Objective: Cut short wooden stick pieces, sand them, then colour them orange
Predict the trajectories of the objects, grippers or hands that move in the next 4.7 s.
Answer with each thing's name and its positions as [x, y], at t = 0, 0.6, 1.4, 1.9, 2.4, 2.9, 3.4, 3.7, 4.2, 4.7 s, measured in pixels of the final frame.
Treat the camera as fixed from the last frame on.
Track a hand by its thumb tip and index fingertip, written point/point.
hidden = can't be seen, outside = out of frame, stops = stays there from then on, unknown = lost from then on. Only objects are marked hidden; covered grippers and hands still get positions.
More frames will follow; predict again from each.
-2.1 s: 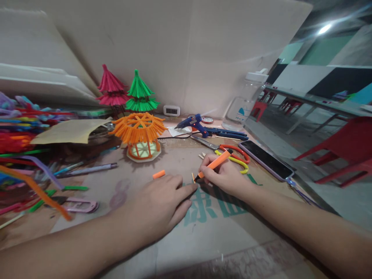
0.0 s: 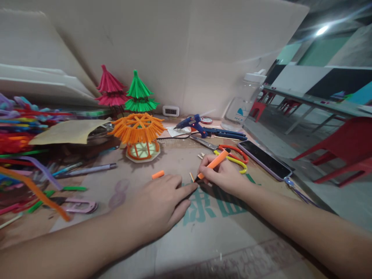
right hand: [201, 172]/[203, 175] [200, 171]/[203, 173] [197, 164]/[201, 168] [198, 165]/[201, 169] [199, 167]/[202, 172] [198, 168]/[202, 172] [196, 170]/[190, 169] [196, 170]/[190, 167] [198, 162]/[191, 158] [199, 162]/[204, 167]

